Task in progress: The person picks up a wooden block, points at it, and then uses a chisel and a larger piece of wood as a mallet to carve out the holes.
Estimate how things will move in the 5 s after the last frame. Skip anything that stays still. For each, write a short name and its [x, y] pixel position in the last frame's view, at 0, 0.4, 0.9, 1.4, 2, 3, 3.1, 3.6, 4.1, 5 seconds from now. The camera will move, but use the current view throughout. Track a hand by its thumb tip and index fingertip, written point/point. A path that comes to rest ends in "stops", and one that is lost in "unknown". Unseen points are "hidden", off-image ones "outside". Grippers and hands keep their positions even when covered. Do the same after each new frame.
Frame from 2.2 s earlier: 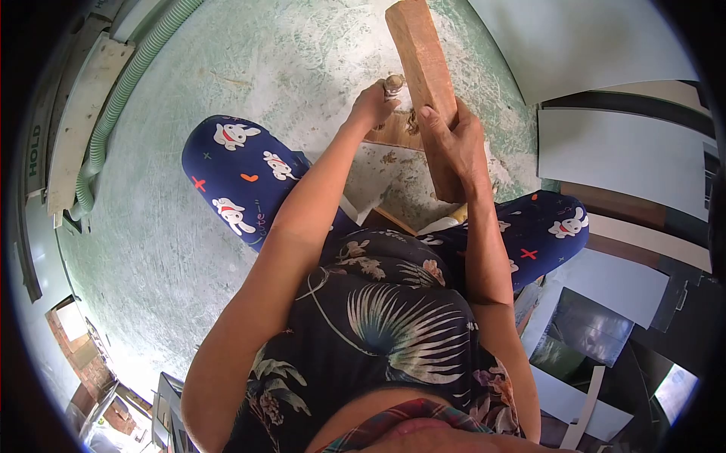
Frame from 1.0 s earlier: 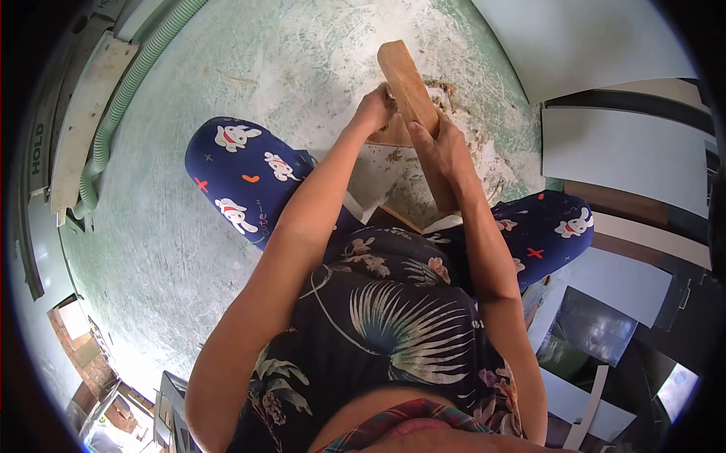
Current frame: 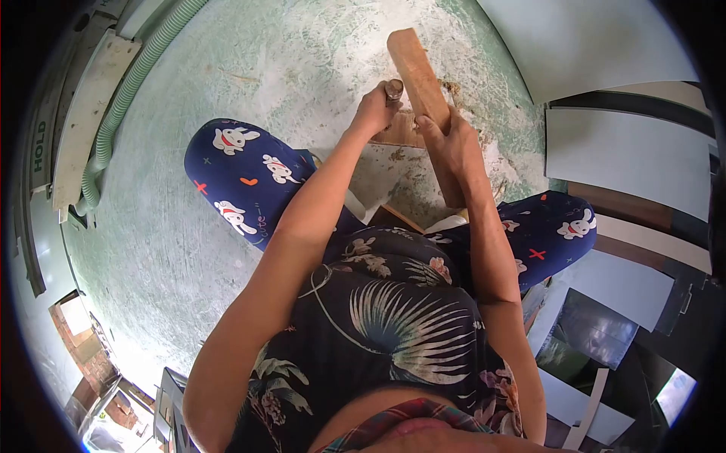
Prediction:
long wooden beam mallet: [429, 109] [433, 101] [435, 98] [430, 100] [423, 97] [425, 104] [425, 103] [413, 119] [422, 110] [416, 118]
chisel: [392, 95] [390, 91] [379, 91] [372, 89] [378, 93] [372, 89] [376, 91] [377, 100] stops
left hand: [399, 103]/[391, 89] [400, 100]/[388, 86] [394, 98]/[376, 90] [389, 96]/[372, 86] [391, 101]/[379, 89] [384, 96]/[372, 83] [387, 98]/[376, 84] [389, 103]/[383, 87] stops
right hand: [424, 121]/[442, 109] [428, 114]/[445, 102] [427, 115]/[443, 100] [421, 118]/[439, 101] [415, 121]/[431, 103] [419, 120]/[433, 102] [418, 120]/[433, 102] [408, 130]/[425, 111] [416, 127]/[431, 108] [410, 132]/[427, 116]

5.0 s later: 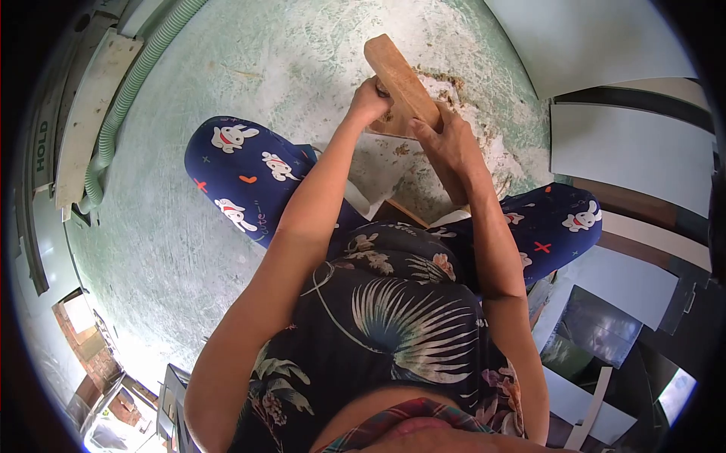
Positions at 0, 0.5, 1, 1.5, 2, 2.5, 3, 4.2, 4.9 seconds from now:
long wooden beam mallet: [420, 111] [421, 113] [424, 113] [429, 99] [427, 99] [422, 114] [432, 98] [427, 103] [431, 106]
right hand: [414, 124]/[431, 108] [416, 126]/[431, 110] [417, 123]/[434, 109] [424, 114]/[440, 98] [422, 116]/[437, 97] [416, 125]/[433, 109] [427, 116]/[442, 97] [422, 121]/[438, 102] [425, 118]/[439, 104]

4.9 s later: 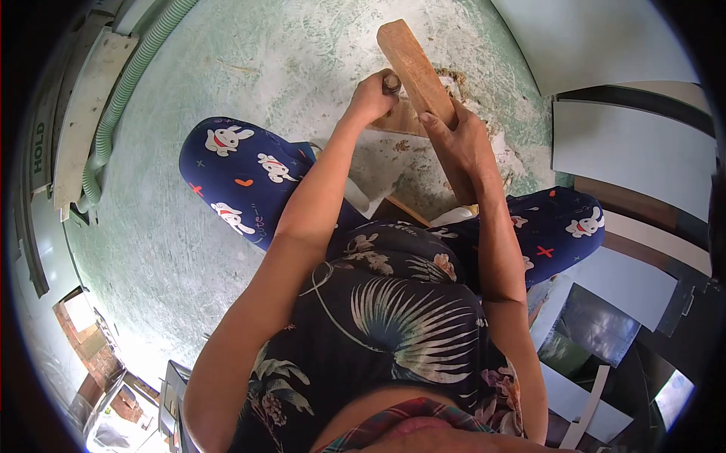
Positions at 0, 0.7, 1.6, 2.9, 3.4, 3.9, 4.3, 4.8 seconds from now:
long wooden beam mallet: [433, 104] [437, 98] [437, 98] [415, 91] [411, 99] [414, 96] [415, 87] [418, 98]
chisel: [390, 86] [377, 75] [377, 77] [375, 81] [374, 81] [377, 76] stops
left hand: [395, 96]/[393, 77] [387, 80]/[381, 68] [389, 82]/[379, 70] [387, 82]/[380, 72] [387, 80]/[382, 71] [390, 73]/[384, 65] [388, 74]/[383, 68] [394, 75]/[387, 67]
right hand: [427, 118]/[441, 102] [430, 113]/[445, 98] [431, 113]/[444, 96] [410, 119]/[428, 85] [406, 118]/[424, 88] [409, 111]/[428, 86] [409, 111]/[426, 85] [415, 110]/[428, 90]

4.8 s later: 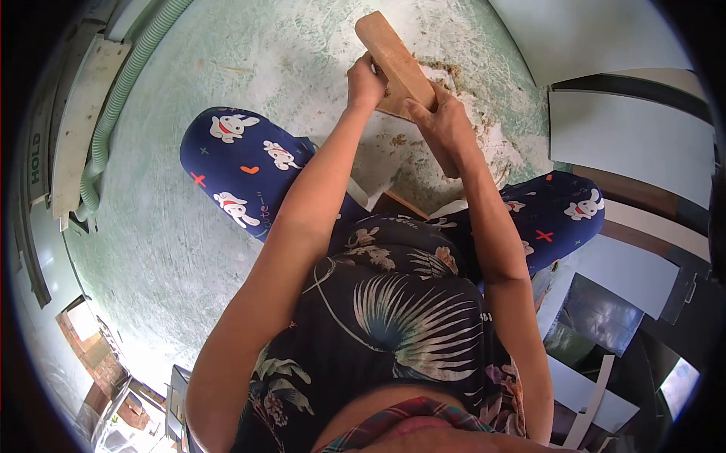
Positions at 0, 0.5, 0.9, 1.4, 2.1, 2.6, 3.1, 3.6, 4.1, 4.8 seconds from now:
long wooden beam mallet: [413, 89] [418, 77] [416, 91] [437, 74] [434, 74] [428, 75] [412, 90] [426, 78] [428, 74] [420, 67]
chisel: [374, 67] [380, 65] [379, 70] [374, 62] [363, 69] [364, 72] [365, 74] [350, 75] [353, 69] [368, 70]
left hand: [388, 68]/[381, 61] [390, 68]/[384, 60] [391, 70]/[386, 63] [391, 64]/[372, 57] [382, 67]/[364, 65] [379, 72]/[364, 66] [382, 72]/[367, 65] [357, 67]/[341, 64] [361, 63]/[347, 62] [382, 73]/[367, 65]
right hand: [410, 101]/[422, 81] [414, 100]/[427, 80] [414, 102]/[427, 86] [430, 93]/[445, 76] [429, 93]/[441, 72] [423, 96]/[437, 70] [407, 111]/[421, 80] [421, 97]/[434, 79] [424, 95]/[439, 72] [410, 94]/[427, 65]

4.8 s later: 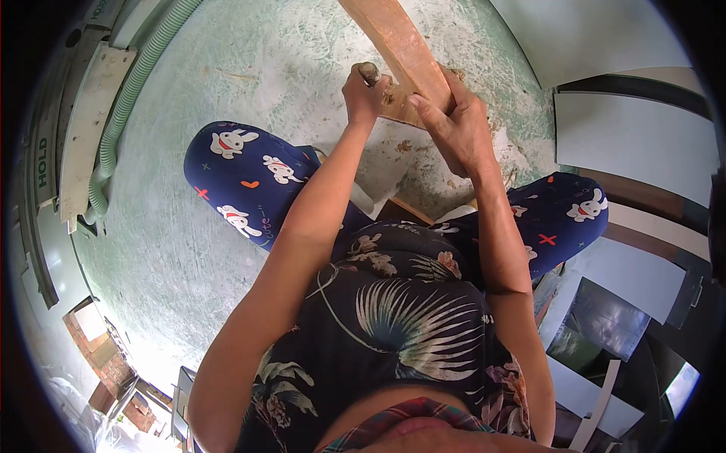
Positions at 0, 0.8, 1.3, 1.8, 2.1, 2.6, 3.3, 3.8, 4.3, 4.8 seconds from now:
long wooden beam mallet: [421, 75] [426, 89] [429, 86] [424, 84] [423, 85] [420, 73] [425, 94] [432, 83] stops
chisel: [371, 77] [349, 83] [355, 77] [354, 80] [358, 77] [367, 73] [347, 89] [361, 82] [367, 79] [379, 78]
left hand: [385, 80]/[370, 72] [349, 74]/[336, 76] [363, 69]/[347, 72] [362, 73]/[351, 75] [365, 74]/[353, 71] [377, 77]/[362, 68] [352, 82]/[343, 81] [370, 85]/[362, 78] [381, 83]/[372, 75] [387, 87]/[385, 74]
right hand: [410, 103]/[428, 72] [422, 103]/[436, 88] [425, 103]/[440, 85] [421, 103]/[434, 84] [419, 104]/[432, 85] [412, 104]/[431, 76] [420, 106]/[435, 90] [426, 101]/[441, 85] stops

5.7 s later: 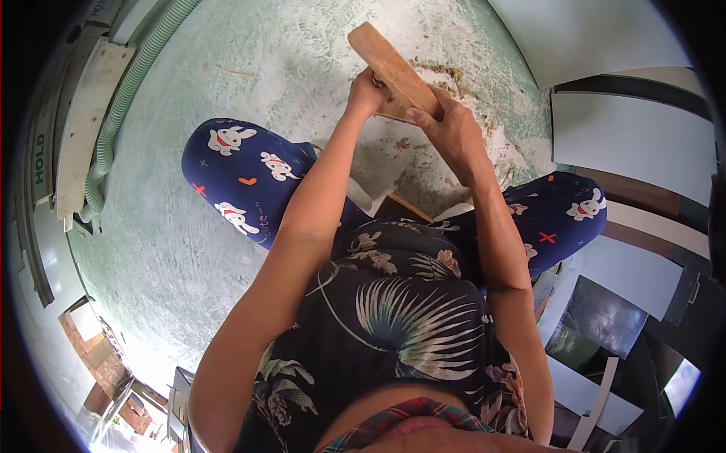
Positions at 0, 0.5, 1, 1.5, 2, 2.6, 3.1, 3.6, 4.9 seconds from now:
long wooden beam mallet: [414, 97] [424, 88] [422, 81] [398, 87] [356, 65] [346, 73] [357, 76] [347, 70] [353, 71]
chisel: [378, 82] [380, 64] [363, 69] [360, 78] [353, 75] stops
left hand: [392, 84]/[384, 74] [391, 66]/[376, 58] [381, 70]/[358, 66] [375, 76]/[366, 71] [367, 74]/[356, 71] [358, 70]/[350, 71] stops
right hand: [411, 114]/[427, 93] [420, 106]/[436, 87] [419, 101]/[432, 80] [400, 113]/[412, 76] [363, 89]/[375, 54] [347, 90]/[356, 64] [355, 86]/[363, 58] stops

